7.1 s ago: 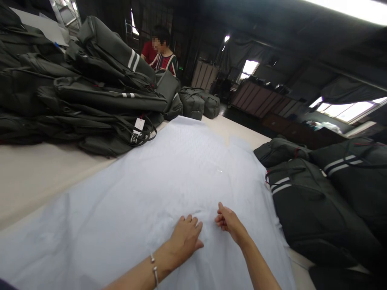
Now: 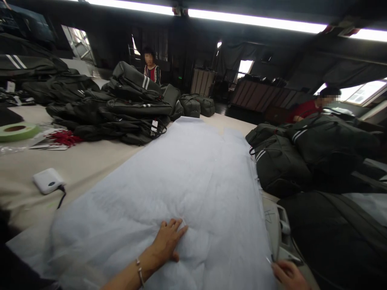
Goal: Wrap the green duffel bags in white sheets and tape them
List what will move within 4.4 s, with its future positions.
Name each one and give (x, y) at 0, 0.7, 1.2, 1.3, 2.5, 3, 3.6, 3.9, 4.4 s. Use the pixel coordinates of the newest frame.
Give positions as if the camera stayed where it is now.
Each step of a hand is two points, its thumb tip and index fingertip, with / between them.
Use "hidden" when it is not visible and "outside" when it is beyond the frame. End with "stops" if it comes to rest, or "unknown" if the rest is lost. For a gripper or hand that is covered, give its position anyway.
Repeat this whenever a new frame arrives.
left hand: (175, 263)/(186, 227) (181, 266)/(189, 229) (172, 254)/(183, 228) (171, 251)/(182, 231) (178, 260)/(182, 234) (180, 260)/(183, 233) (180, 258)/(182, 234) (161, 286)/(166, 286) outside
right hand: (259, 250)/(265, 252) (202, 197)/(208, 193) (275, 236)/(274, 238) (306, 262)/(306, 268) outside outside/(170, 277) outside/(175, 287) outside (179, 285)/outside

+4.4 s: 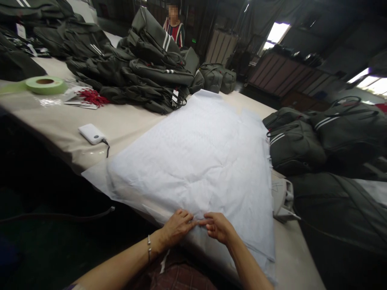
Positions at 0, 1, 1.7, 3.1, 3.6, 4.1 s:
white wrapping sheet: (203, 165) (200, 163) (200, 162) (213, 163) (218, 169) (217, 165)
left hand: (191, 228)/(198, 223) (187, 193)/(192, 192) (209, 175)/(210, 161) (179, 199)/(189, 197) (184, 206)/(187, 208) (190, 224)/(190, 222)
right hand: (205, 216)/(204, 218) (222, 218)/(220, 218) (218, 182)/(225, 174) (292, 207)/(293, 211) unknown

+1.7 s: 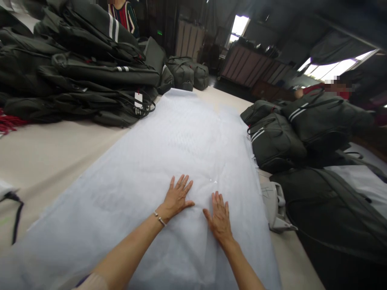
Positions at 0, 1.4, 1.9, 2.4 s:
white wrapping sheet: (181, 185) (197, 186) (204, 193) (201, 189)
left hand: (194, 201)/(193, 181) (156, 258)/(170, 248) (164, 271)/(168, 271) outside
right hand: (206, 209)/(213, 194) (287, 216)/(288, 220) unknown

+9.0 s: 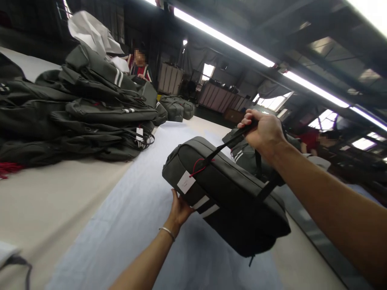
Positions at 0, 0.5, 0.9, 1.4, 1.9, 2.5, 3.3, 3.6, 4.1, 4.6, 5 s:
green duffel bag with white stripes: (225, 193) (205, 173) (202, 175) (210, 187) (199, 184) (188, 183) (207, 185) (210, 185) (207, 187) (210, 184) (204, 184)
left hand: (174, 187)/(190, 186) (175, 186)/(184, 181) (173, 190)/(183, 185) (171, 202)/(173, 206) (150, 181)/(151, 177) (152, 187)/(153, 185) (206, 175)/(218, 171) (205, 160)/(207, 158) (202, 154)/(201, 152) (200, 187)/(202, 185) (203, 193)/(203, 190)
right hand: (249, 112)/(254, 111) (247, 113)/(251, 117) (237, 116)/(242, 120) (227, 151)/(221, 149) (245, 227)/(243, 237) (233, 213)/(231, 204) (228, 170)/(219, 160) (231, 177)/(229, 177) (203, 171)/(209, 176) (219, 135)/(215, 137) (212, 163)/(214, 164)

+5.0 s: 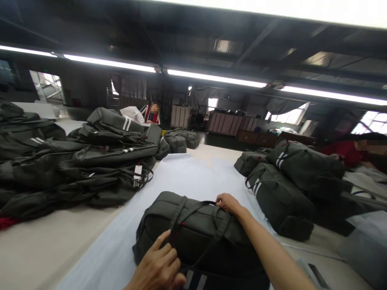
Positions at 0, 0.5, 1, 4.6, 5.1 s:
white wrapping sheet: (190, 184) (190, 184) (190, 184) (190, 184) (214, 185)
green duffel bag with white stripes: (200, 242) (200, 245) (196, 226) (178, 230) hidden
left hand: (188, 266)/(189, 260) (207, 218)/(202, 201) (211, 215)/(204, 200) unknown
right hand: (215, 203)/(218, 205) (240, 194)/(236, 202) unknown

